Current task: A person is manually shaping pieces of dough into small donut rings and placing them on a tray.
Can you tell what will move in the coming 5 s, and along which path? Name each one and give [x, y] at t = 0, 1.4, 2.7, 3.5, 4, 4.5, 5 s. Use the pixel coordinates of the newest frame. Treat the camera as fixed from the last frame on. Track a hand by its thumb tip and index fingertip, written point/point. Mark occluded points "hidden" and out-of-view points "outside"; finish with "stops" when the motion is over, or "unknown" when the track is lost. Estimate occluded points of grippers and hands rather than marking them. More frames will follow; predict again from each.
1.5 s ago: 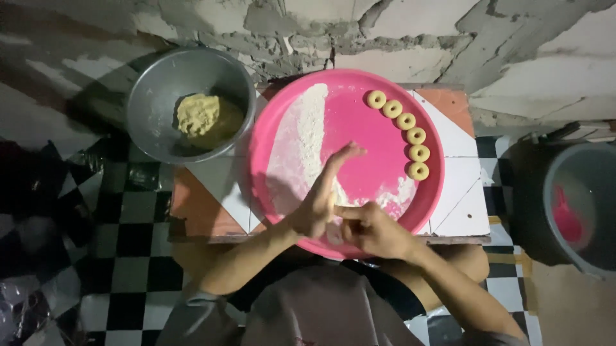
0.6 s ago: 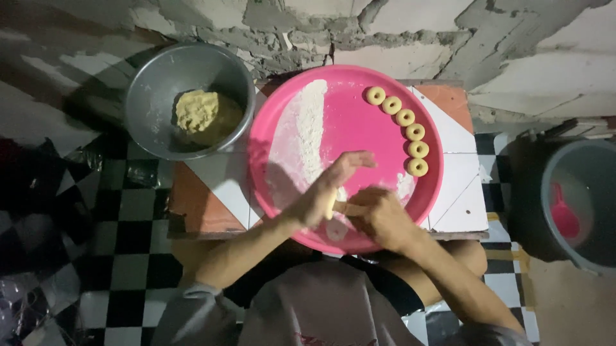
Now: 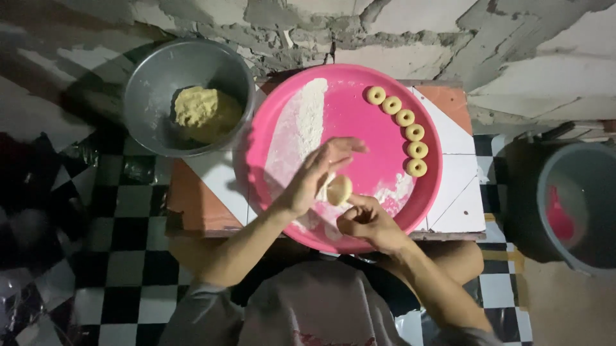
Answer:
small yellow dough ring: [339, 190] [358, 194] [334, 165] [334, 170] stops
left hand: [333, 150]/[363, 143] [352, 178]/[348, 185] [328, 147]/[344, 152] [336, 153]/[342, 153] [352, 172]/[348, 166] [350, 176]/[346, 166] [343, 164]/[339, 156]
right hand: [344, 227]/[329, 202] [358, 224]/[357, 220] [344, 189]/[328, 168] [332, 205]/[326, 175] [329, 216]/[320, 185] [327, 223]/[321, 180] [330, 214]/[320, 177]

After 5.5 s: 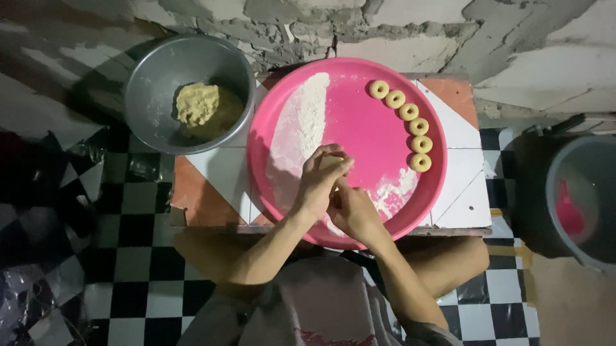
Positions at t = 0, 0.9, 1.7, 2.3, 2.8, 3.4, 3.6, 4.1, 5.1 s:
small yellow dough ring: [332, 168] [317, 172] [318, 178] [324, 166] [329, 163] [329, 163] [329, 163] [328, 164] hidden
left hand: [355, 162]/[344, 150] [290, 136]/[317, 136] [284, 145]/[337, 138] [325, 139]/[343, 151] [329, 145]/[341, 154] [330, 152]/[344, 148] [333, 156]/[343, 155] [327, 154]/[341, 154] [330, 152]/[340, 150]
right hand: [329, 209]/[329, 197] [325, 182]/[324, 170] [332, 193]/[324, 187] [338, 191]/[322, 171] [337, 211]/[327, 168] [334, 206]/[323, 172] [335, 204]/[326, 171] [327, 214]/[321, 168] [341, 193]/[323, 166]

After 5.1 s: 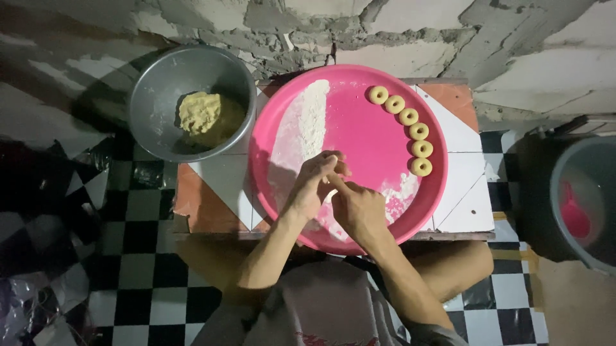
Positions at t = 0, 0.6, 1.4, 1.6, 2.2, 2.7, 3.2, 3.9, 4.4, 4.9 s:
small yellow dough ring: hidden [329, 163] [331, 168] [327, 172] [345, 203] [330, 190] [315, 176] [354, 188] [339, 187] [310, 166]
left hand: [333, 158]/[343, 155] [328, 155]/[344, 155] [326, 158]/[343, 159] [331, 162]/[340, 162] [374, 216]/[366, 182] [333, 164]/[335, 179] [288, 146]/[326, 156] [299, 203]/[339, 164] [339, 173]/[346, 180] [301, 145]/[320, 150]
right hand: [343, 198]/[326, 172] [335, 208]/[327, 172] [333, 210]/[324, 174] [331, 215]/[323, 178] [350, 243]/[351, 226] [340, 218]/[331, 205] [329, 209]/[320, 188] [387, 181]/[352, 186] [352, 194]/[322, 185] [325, 208]/[318, 190]

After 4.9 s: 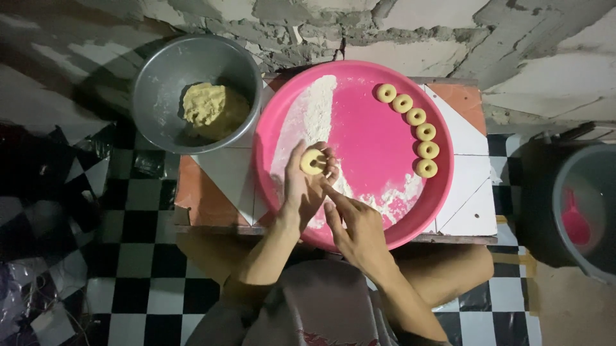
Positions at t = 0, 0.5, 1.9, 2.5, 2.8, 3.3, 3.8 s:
small yellow dough ring: [313, 161] [309, 168] [340, 180] [342, 180] [380, 158] [366, 152] [368, 151]
left hand: [304, 139]/[323, 145] [297, 145]/[320, 148] [339, 168]/[354, 171] [341, 166]/[358, 164] [291, 165]/[291, 160] [249, 166]/[247, 163] [254, 167]/[253, 164]
right hand: [327, 205]/[321, 186] [334, 214]/[322, 197] [358, 199]/[331, 183] [351, 194]/[333, 184] [381, 167]/[371, 173] [361, 169]/[365, 158] [372, 153]/[371, 151]

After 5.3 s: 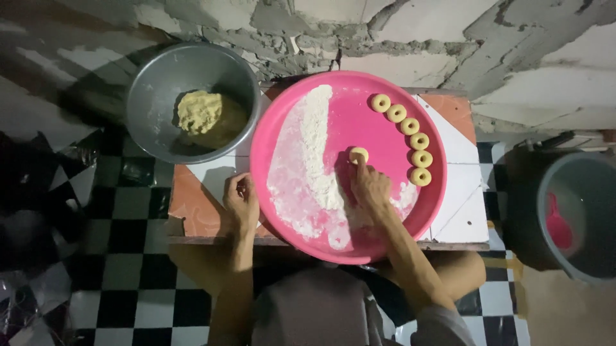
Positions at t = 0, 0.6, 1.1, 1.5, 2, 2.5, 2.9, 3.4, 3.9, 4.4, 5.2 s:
small yellow dough ring: [358, 156] [383, 148] [361, 157] [378, 152] [361, 158] [382, 150] [364, 156] [382, 153] [363, 157] [347, 172] [337, 161]
left hand: [250, 179]/[250, 175] [249, 179]/[248, 175] [251, 179]/[250, 175] [249, 180]/[249, 175] [250, 179]/[249, 175] [249, 179]/[248, 175] [249, 179]/[249, 175] [250, 180]/[248, 174] [249, 179]/[248, 173] [365, 199]/[346, 148] [346, 160]/[339, 142]
right hand: [350, 171]/[353, 162] [388, 151]/[382, 153] [358, 166]/[360, 162] [387, 154]/[378, 155] [357, 171]/[359, 165] [378, 158]/[377, 156] [360, 164]/[363, 162] [379, 158]/[378, 158] [364, 163]/[363, 161] [386, 171]/[354, 176] [376, 184]/[370, 175]

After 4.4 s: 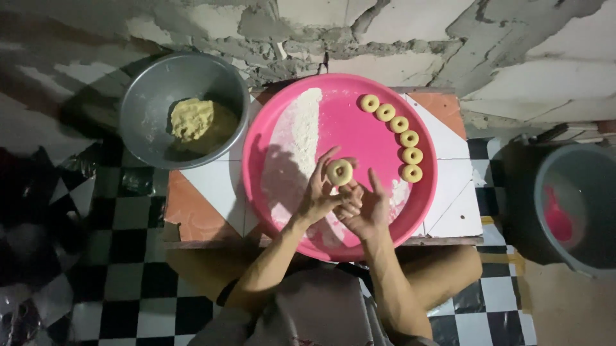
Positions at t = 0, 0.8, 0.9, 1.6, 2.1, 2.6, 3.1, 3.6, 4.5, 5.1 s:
small yellow dough ring: [339, 172] [328, 162] [329, 166] [332, 172] [336, 173] [357, 156] [361, 158] [354, 159] [354, 159] [381, 151]
left hand: [357, 198]/[337, 148] [337, 160]/[330, 143] [319, 151]/[331, 145] [328, 156]/[344, 156] [334, 167]/[339, 156] [295, 170]/[297, 163] [295, 173]/[297, 167] stops
right hand: [377, 169]/[346, 176] [368, 182]/[361, 174] [358, 183]/[353, 172] [351, 188]/[333, 173] [355, 181]/[338, 176] [348, 171]/[353, 162] [359, 157]/[360, 159] [347, 171]/[350, 165] [349, 174]/[350, 163] [381, 153]/[377, 158]

